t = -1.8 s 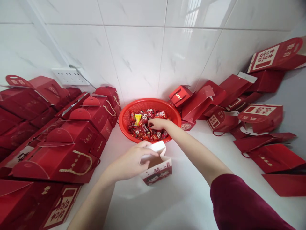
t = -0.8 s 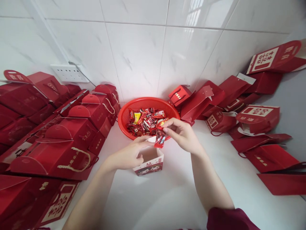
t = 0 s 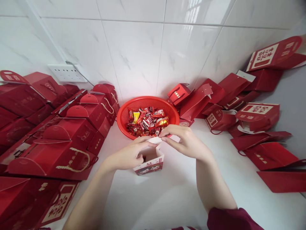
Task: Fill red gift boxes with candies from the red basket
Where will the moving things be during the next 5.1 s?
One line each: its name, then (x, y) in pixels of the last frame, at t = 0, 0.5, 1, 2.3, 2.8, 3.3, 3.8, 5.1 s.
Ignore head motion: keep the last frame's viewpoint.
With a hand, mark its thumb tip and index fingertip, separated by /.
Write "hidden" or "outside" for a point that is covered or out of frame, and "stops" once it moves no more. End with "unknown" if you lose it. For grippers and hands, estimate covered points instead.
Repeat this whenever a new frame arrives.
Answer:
red and white gift box with cartoon couple: (150, 160) (148, 159) (157, 156) (159, 156) (161, 159) (159, 163) (155, 162) (155, 160)
dark red flat snack packet: hidden hidden (133, 122) (172, 132) (175, 139) (162, 160) hidden hidden
left hand: (138, 156)/(161, 145) (137, 152)/(149, 147) (139, 126)/(140, 122) (155, 140)/(156, 141) (158, 170)/(165, 154) (157, 170)/(162, 153) (153, 156)/(156, 155) (135, 130)/(139, 129)
right hand: (163, 138)/(159, 140) (157, 154)/(157, 155) (168, 151)/(168, 151) (174, 134)/(173, 131) (181, 143)/(178, 136) (171, 158)/(164, 158) (175, 145)/(167, 149) (179, 135)/(173, 133)

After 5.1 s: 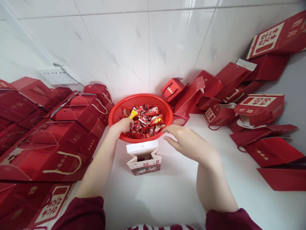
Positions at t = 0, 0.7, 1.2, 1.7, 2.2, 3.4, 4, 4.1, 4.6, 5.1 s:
red and white gift box with cartoon couple: (144, 160) (144, 160) (144, 160) (144, 160) (147, 164) (151, 166) (151, 171) (150, 171) (149, 174) (145, 190)
small red candy packet: hidden hidden (134, 124) (144, 151) hidden hidden hidden hidden hidden hidden
left hand: (128, 131)/(133, 129) (133, 136)/(134, 135) (137, 126)/(135, 127) (140, 148)/(141, 149) (140, 169)/(145, 156) (146, 161)/(147, 162) (135, 158)/(146, 163) (131, 159)/(146, 165) (144, 167)/(142, 170) (131, 192)/(130, 200)
right hand: (167, 136)/(161, 134) (164, 135)/(160, 133) (165, 135)/(161, 133) (171, 136)/(166, 135) (157, 169)/(150, 156) (155, 164)/(155, 165) (164, 169)/(151, 166) (163, 169)/(150, 167) (161, 170)/(149, 170) (156, 184)/(147, 186)

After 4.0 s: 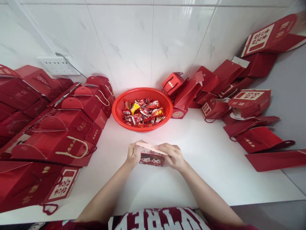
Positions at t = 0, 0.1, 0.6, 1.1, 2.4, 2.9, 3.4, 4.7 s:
red and white gift box with cartoon couple: (153, 155) (152, 155) (151, 157) (148, 170) hidden (58, 76) (62, 76) (60, 73)
left hand: (139, 141)/(149, 148) (136, 142)/(149, 149) (147, 150)/(146, 154) (137, 169)/(135, 177) unknown
right hand: (165, 152)/(154, 149) (165, 152)/(153, 150) (162, 152)/(152, 152) (159, 163)/(150, 165) (154, 160)/(149, 160) (157, 155)/(152, 156) (158, 154)/(153, 155) (194, 104)/(190, 99)

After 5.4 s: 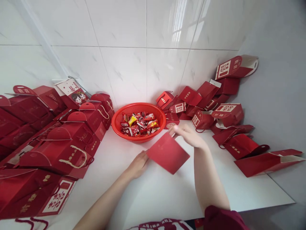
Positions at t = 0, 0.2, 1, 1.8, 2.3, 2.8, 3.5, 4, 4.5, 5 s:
plain red gift box with handle slot: (168, 153) (161, 159) (167, 179) (149, 153) (144, 160) (146, 162) (144, 168) (141, 166) stops
left hand: (152, 161)/(156, 151) (143, 154)/(146, 142) (156, 176)/(157, 166) (133, 148)/(132, 154) (141, 163)/(131, 142) (143, 160)/(132, 146) (133, 165)/(137, 163) (127, 156)/(132, 158) (129, 158)/(135, 162) (121, 159)/(128, 166)
right hand: (172, 129)/(171, 138) (162, 147)/(160, 147) (147, 147)/(144, 145) (162, 143)/(154, 136) (150, 139)/(145, 140) (146, 149)/(144, 149) (140, 156)/(144, 160) (143, 163)/(139, 158) (147, 169)/(148, 161) (155, 173)/(152, 161)

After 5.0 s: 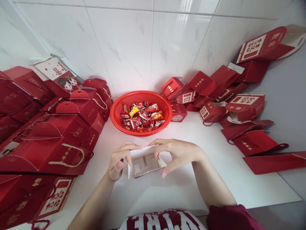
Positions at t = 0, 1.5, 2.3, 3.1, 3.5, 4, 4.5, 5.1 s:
plain red gift box with handle slot: (146, 162) (147, 165) (150, 164) (147, 160) (146, 150) (155, 147) (154, 144) (153, 143)
left hand: (122, 164)/(131, 168) (137, 188)/(128, 168) (136, 182)/(133, 164) (131, 158)/(137, 161) (136, 142)/(139, 148) (131, 114)/(131, 112) (135, 119)/(132, 116) (134, 109)/(132, 101)
right hand: (163, 178)/(159, 164) (172, 183)/(166, 171) (167, 176)/(169, 162) (157, 165)/(162, 156) (156, 154)/(160, 148) (163, 151)/(167, 145) (161, 149)/(165, 144) (160, 150)/(165, 143)

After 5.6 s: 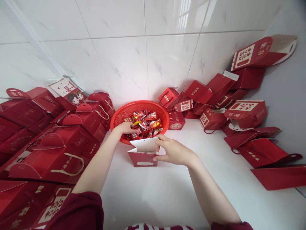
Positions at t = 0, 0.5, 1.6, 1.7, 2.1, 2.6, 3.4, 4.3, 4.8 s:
plain red gift box with handle slot: (144, 154) (144, 153) (142, 166) stops
red snack packet with printed characters: hidden (130, 121) (126, 113) (127, 108) (151, 143) (149, 147) (150, 142) (148, 143) (146, 140)
left hand: (138, 130)/(132, 129) (131, 126)/(133, 120) (123, 116)/(123, 117) (123, 115)/(121, 118) (142, 144)/(150, 145) (149, 150)/(153, 152) (150, 150)/(151, 151) (153, 155)/(151, 154) (150, 153)/(152, 144)
right hand: (155, 160)/(159, 154) (155, 159)/(159, 153) (158, 143)/(157, 136) (160, 139)/(158, 132) (156, 149)/(156, 155) (152, 153)/(162, 160) (152, 148)/(155, 155) (151, 149)/(152, 154) (150, 144)/(148, 144)

